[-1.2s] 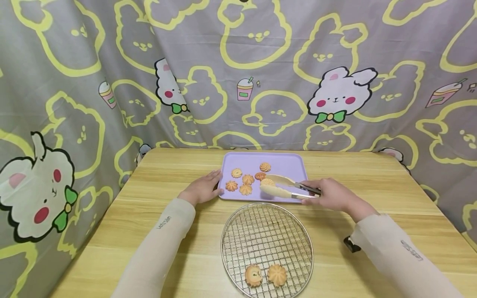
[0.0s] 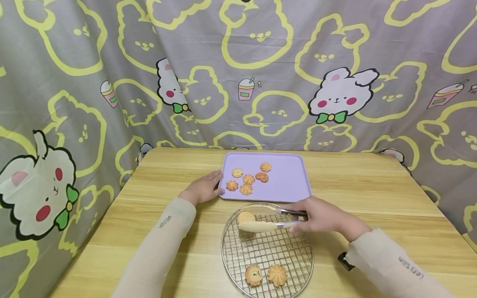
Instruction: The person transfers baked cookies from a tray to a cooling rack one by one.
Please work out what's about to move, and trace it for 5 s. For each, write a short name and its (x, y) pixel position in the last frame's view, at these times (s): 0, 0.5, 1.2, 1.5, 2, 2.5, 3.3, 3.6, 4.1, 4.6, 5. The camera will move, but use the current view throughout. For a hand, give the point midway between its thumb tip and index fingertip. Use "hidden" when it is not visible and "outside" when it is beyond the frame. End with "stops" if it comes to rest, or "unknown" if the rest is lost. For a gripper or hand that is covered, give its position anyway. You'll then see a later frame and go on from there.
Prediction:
metal tongs with cream tips: (274, 219) (268, 235) (265, 244) (265, 244) (266, 245) (264, 240) (263, 225) (264, 216) (267, 202) (272, 188) (277, 178)
round dotted biscuit: (246, 219) (239, 240) (236, 255) stops
right hand: (286, 222) (280, 235) (276, 244) (275, 244) (275, 245) (274, 240) (270, 224) (271, 217) (273, 203) (278, 189) (282, 181)

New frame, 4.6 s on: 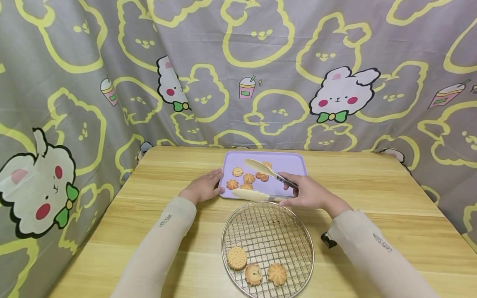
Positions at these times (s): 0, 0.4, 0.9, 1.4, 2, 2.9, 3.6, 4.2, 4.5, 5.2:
metal tongs with cream tips: (273, 187) (277, 177) (281, 168) (284, 168) (286, 169) (286, 171) stops
right hand: (279, 188) (282, 181) (287, 171) (289, 174) (292, 173) (292, 174) (292, 174) (295, 175) stops

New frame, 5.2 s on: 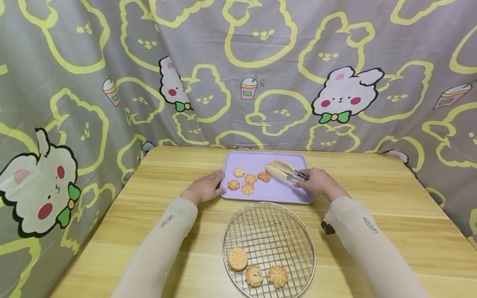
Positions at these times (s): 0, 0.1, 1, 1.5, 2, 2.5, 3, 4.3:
metal tongs with cream tips: (290, 174) (290, 174) (291, 174) (294, 172) (295, 175) (296, 186) (299, 200) (321, 237)
swirl cookie: (271, 166) (271, 166) (272, 166) (274, 162) (273, 164) (272, 175) (269, 193) (287, 239)
right hand: (298, 178) (297, 177) (299, 178) (303, 176) (305, 180) (306, 191) (310, 206) (335, 240)

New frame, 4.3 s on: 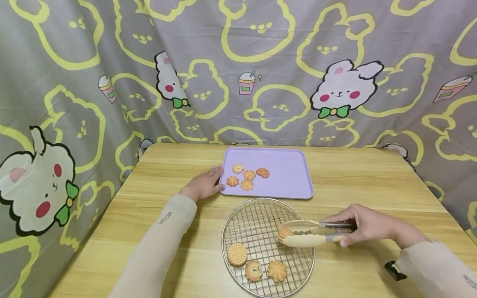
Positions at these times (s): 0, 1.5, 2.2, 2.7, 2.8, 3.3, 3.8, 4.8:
metal tongs with cream tips: (319, 233) (329, 244) (320, 224) (310, 202) (308, 199) (302, 190) (295, 183) (288, 177)
swirl cookie: (285, 234) (294, 256) stops
right hand: (334, 236) (343, 245) (332, 226) (319, 205) (317, 202) (310, 192) (303, 185) (297, 180)

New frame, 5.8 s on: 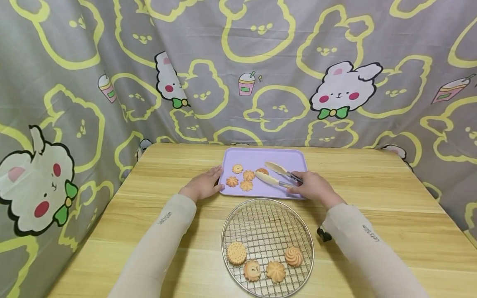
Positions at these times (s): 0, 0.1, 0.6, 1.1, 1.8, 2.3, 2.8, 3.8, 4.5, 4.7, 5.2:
metal tongs with cream tips: (283, 178) (283, 178) (282, 178) (283, 177) (287, 177) (289, 179) (288, 192) (286, 222) (287, 234) stops
brown pretzel-shaped cookie: (262, 172) (262, 172) (264, 171) (264, 171) (266, 168) (266, 170) (261, 186) (254, 223) (258, 242) stops
right hand: (291, 181) (291, 180) (290, 180) (291, 181) (295, 180) (299, 184) (298, 198) (298, 225) (298, 236) stops

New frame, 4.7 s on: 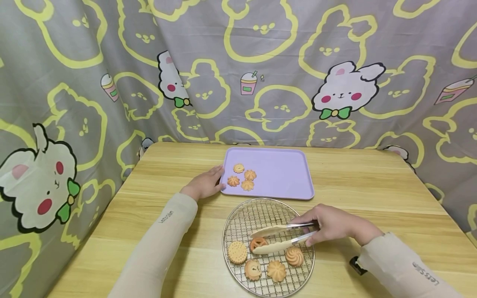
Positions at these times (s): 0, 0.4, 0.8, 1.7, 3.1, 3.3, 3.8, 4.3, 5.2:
metal tongs with cream tips: (288, 235) (288, 236) (288, 236) (286, 219) (280, 193) (277, 191) (274, 188) stops
right hand: (299, 237) (298, 238) (298, 237) (296, 220) (288, 194) (286, 192) (283, 191) (282, 189) (279, 188)

